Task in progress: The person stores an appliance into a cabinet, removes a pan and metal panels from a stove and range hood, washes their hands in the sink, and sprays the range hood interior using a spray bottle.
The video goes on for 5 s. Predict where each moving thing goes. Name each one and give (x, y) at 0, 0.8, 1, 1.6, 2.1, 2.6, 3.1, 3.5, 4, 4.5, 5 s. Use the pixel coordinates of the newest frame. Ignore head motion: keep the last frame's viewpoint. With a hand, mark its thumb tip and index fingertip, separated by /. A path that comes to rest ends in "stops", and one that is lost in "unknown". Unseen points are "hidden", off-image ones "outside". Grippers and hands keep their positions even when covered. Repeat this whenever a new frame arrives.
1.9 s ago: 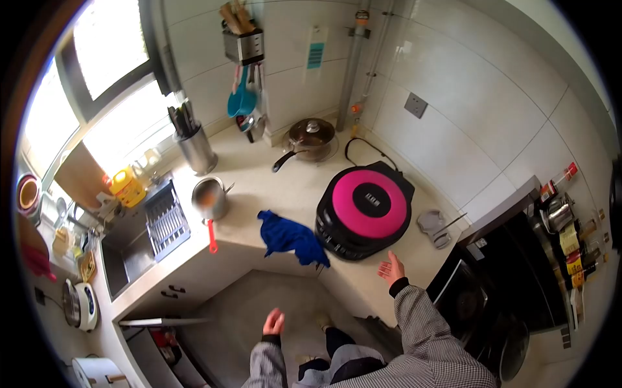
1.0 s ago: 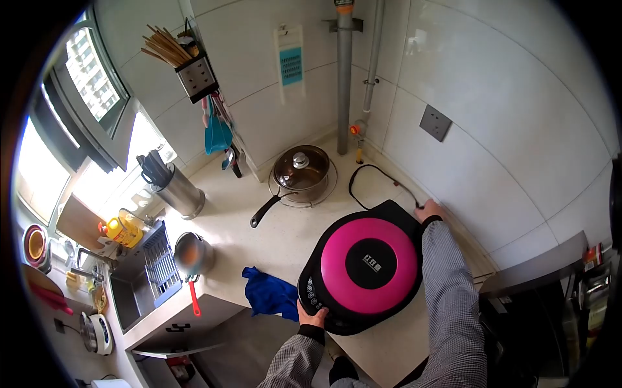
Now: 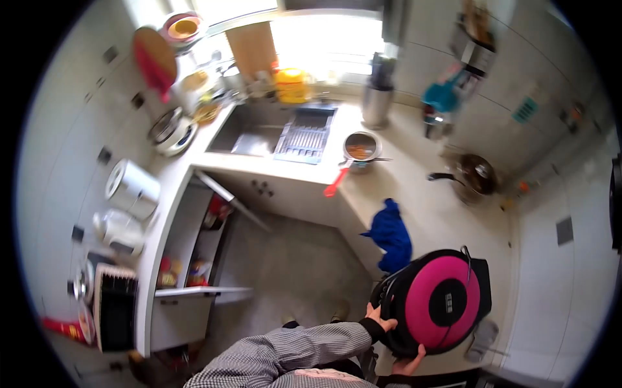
pink and black electric griddle: (437, 302) (201, 261) (184, 242) (196, 216) (194, 214) (187, 208) (187, 208) hidden hidden hidden hidden
blue and steel drain rack: (304, 137) (304, 137) (304, 137) (304, 137) (304, 137) (304, 137) (304, 137) (307, 132) (290, 116) (260, 106) (259, 111)
white cabinet door with black handle: (231, 201) (231, 201) (231, 201) (231, 201) (231, 201) (231, 201) (227, 202) (209, 220) stops
white cabinet door with black handle: (202, 292) (202, 292) (202, 292) (202, 292) (202, 292) (211, 310) (191, 272) (200, 273) stops
left hand: (394, 323)/(389, 297) (194, 316)/(192, 304) (179, 285)/(182, 282) (177, 242)/(181, 243) (199, 274)/(199, 272) (208, 281)/(201, 268) (186, 235)/(176, 220) (205, 237)/(205, 227) (212, 189)/(214, 183) (259, 119)/(240, 99) (244, 115)/(234, 96)
right hand: (424, 346)/(416, 338) (222, 291)/(232, 290) (199, 256)/(203, 259) (193, 217)/(203, 221) (185, 225)/(195, 224) (189, 215)/(190, 206) (209, 216)/(223, 206) (277, 151)/(291, 146) (269, 115)/(277, 110) (253, 96)/(257, 97) (393, 208)/(410, 213)

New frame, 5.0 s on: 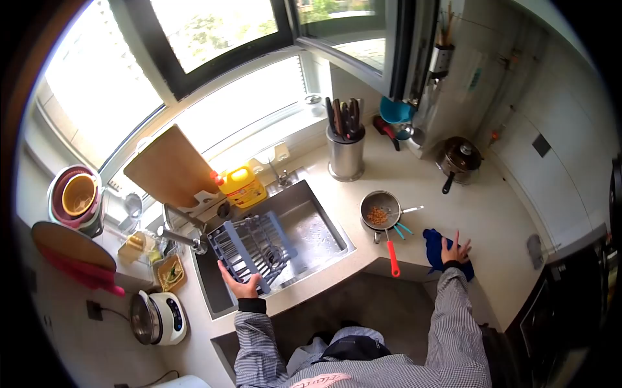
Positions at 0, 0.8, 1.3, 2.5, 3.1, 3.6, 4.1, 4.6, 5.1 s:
blue cloth: (446, 254) (286, 216) (257, 228) (235, 289) (270, 198) (300, 200) (380, 177) (494, 238) (465, 240)
blue and steel drain rack: (253, 251) (239, 270) (217, 274) (195, 283) outside outside outside (131, 375) (131, 375)
left hand: (256, 275)/(220, 260) (241, 314)/(200, 281) (229, 326)/(184, 292) (255, 322)/(266, 311) outside/(196, 367) outside outside (226, 356)/(232, 351) (356, 261)/(356, 255)
right hand: (442, 241)/(455, 233) (268, 223)/(271, 217) (244, 227)/(244, 223) (244, 298)/(235, 299) (282, 189)/(272, 175) (299, 197)/(290, 175) (402, 167)/(385, 155) (512, 231)/(514, 225) (479, 233)/(483, 230)

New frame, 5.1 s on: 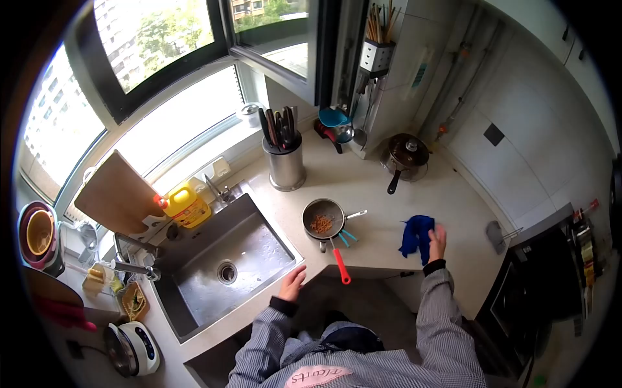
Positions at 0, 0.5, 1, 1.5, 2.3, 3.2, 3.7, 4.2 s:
steel cup with red-handled strainer: (323, 220) (324, 220) (301, 222) (246, 185) (208, 154) (203, 130) (207, 135) (209, 137)
left hand: (302, 274)/(303, 267) (321, 245)/(326, 249) (300, 254)/(308, 257) (256, 220)/(264, 221) (218, 183)/(226, 178) (217, 136)/(222, 137) (223, 137)/(224, 140) (281, 199)/(280, 199)
right hand: (431, 230)/(435, 226) (342, 267)/(338, 268) (335, 272)/(326, 268) (297, 233)/(292, 225) (329, 226)/(323, 227) (373, 242)/(369, 241) (376, 249)/(371, 247) (400, 221)/(395, 220)

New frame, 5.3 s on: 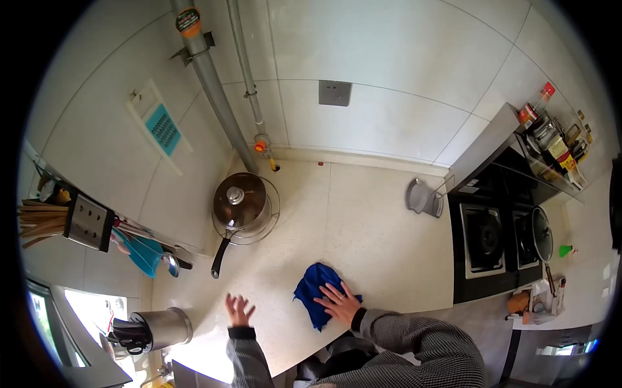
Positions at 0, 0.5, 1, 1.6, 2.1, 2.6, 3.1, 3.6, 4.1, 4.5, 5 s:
blue cloth: (319, 292) (328, 218) (333, 221) stops
black wok with glass lid: (537, 235) (537, 235) (537, 235) (537, 235) (538, 235) (532, 235) (547, 232) (555, 230) (562, 225) stops
left hand: (238, 298)/(228, 293) (295, 367)/(294, 362) (348, 382)/(349, 385) (438, 347)/(437, 343) (547, 287)/(543, 285) (547, 259)/(544, 265) (561, 256)/(560, 258) (562, 251)/(560, 255) (559, 248)/(557, 247) (544, 284)/(541, 283) (530, 317)/(527, 315)
right hand: (326, 312)/(316, 299) (336, 239)/(336, 223) (452, 328)/(452, 324) (528, 326)/(531, 319) (558, 278)/(557, 276) (549, 281)/(550, 283) (563, 274)/(562, 274) (565, 265)/(565, 266) (563, 255)/(563, 254) (562, 249)/(559, 252) (556, 226)/(558, 217)

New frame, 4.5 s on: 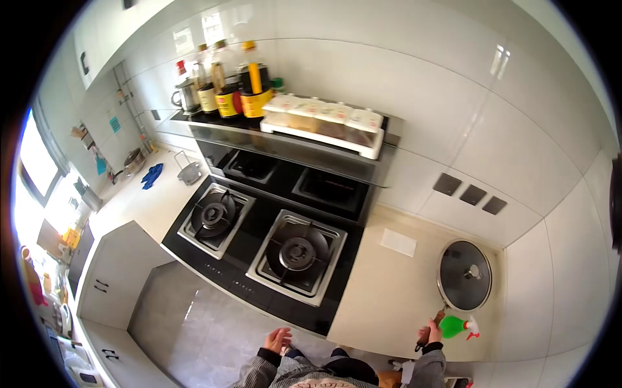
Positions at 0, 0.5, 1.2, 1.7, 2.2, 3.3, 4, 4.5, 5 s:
long black and steel hood panel: (282, 181) (282, 181) (282, 181) (275, 182) (273, 214) (154, 245) (126, 230) (128, 216) (132, 202)
left hand: (281, 329)/(289, 330) (202, 329)/(210, 328) (191, 281)/(199, 282) (215, 203)/(224, 205) (224, 190)/(233, 193) (117, 257)/(123, 253) (103, 242)/(107, 241) (108, 225)/(111, 225) (108, 212)/(113, 213)
right hand: (432, 320)/(428, 323) (305, 229)/(310, 214) (300, 174)/(309, 162) (292, 183)/(303, 177) (299, 216)/(296, 218) (171, 229)/(168, 230) (134, 205)/(135, 209) (136, 200)/(138, 204) (133, 195)/(136, 201)

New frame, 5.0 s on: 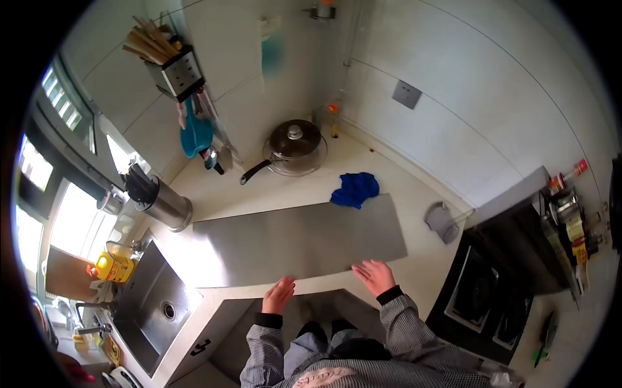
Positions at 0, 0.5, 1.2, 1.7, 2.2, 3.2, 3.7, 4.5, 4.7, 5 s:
perforated steel hood panel: (529, 248) (529, 248) (529, 248) (529, 248) (529, 248) (529, 248) (531, 253) (535, 261) (532, 259) (544, 265)
left hand: (280, 283)/(287, 279) (372, 317)/(366, 296) (409, 364)/(400, 356) outside outside (532, 263)/(530, 259) (534, 238)/(522, 231) (535, 236)/(524, 229) (532, 237)/(524, 230) (542, 245)/(539, 242)
right hand: (374, 261)/(363, 262) (391, 319)/(360, 322) (469, 351)/(474, 347) (485, 358)/(492, 350) (519, 332)/(518, 330) (561, 285)/(556, 278) (560, 284)/(557, 277) (568, 286)/(563, 280) (564, 287)/(560, 282) (571, 300)/(569, 293)

